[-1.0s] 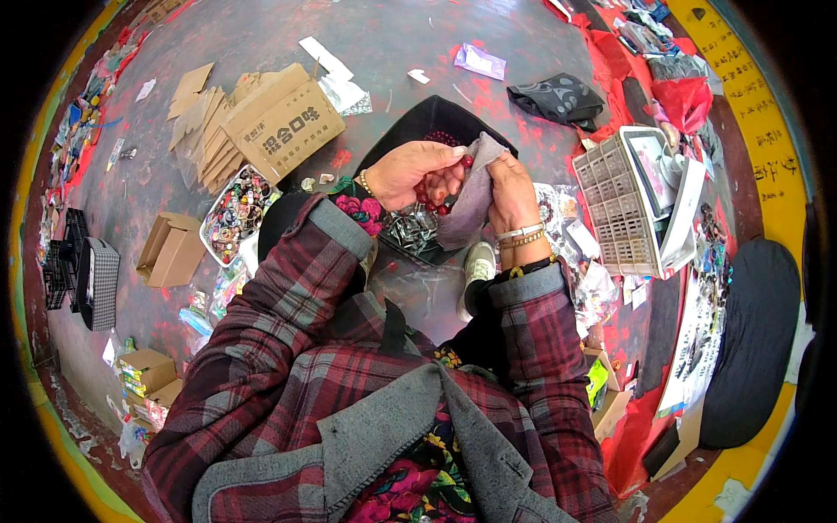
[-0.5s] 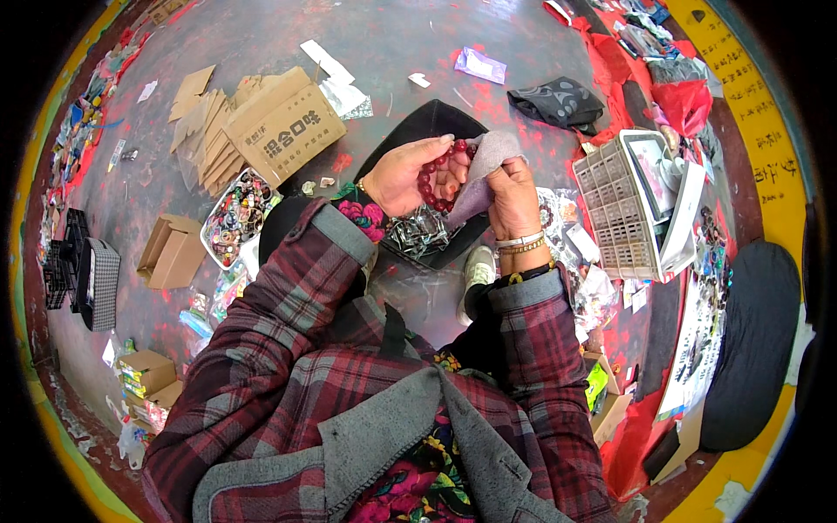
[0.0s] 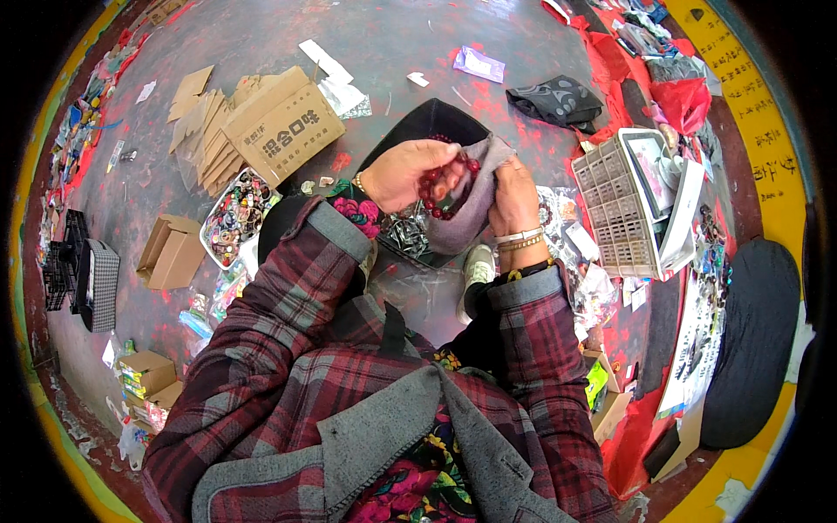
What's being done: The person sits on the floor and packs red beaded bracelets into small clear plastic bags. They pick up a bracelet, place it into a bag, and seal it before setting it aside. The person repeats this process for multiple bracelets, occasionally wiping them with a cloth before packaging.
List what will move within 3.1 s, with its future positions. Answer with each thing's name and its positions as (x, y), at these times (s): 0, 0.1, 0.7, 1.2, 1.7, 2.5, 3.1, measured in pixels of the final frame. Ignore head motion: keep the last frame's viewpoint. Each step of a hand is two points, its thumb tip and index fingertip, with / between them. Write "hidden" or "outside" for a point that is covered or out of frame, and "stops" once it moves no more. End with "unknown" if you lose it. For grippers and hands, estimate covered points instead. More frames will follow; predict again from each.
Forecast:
red beaded bracelet: (449, 184) (447, 175) (446, 189) (447, 174) (443, 176) (444, 163) (443, 178)
gray-lilac wiping cloth: (473, 196) (470, 195) (477, 185) (478, 169) (471, 195) (473, 192) (471, 187)
left hand: (450, 146)/(456, 167) (440, 135)/(453, 155) (452, 154)/(460, 170) (437, 130)/(450, 146) (443, 134)/(453, 155) (431, 126)/(446, 146) (447, 141)/(455, 163)
right hand: (490, 155)/(480, 147) (493, 150)/(482, 142) (486, 160)/(473, 165) (483, 157)/(473, 150) (485, 153)/(471, 148) (511, 140)/(478, 142) (477, 158)/(473, 168)

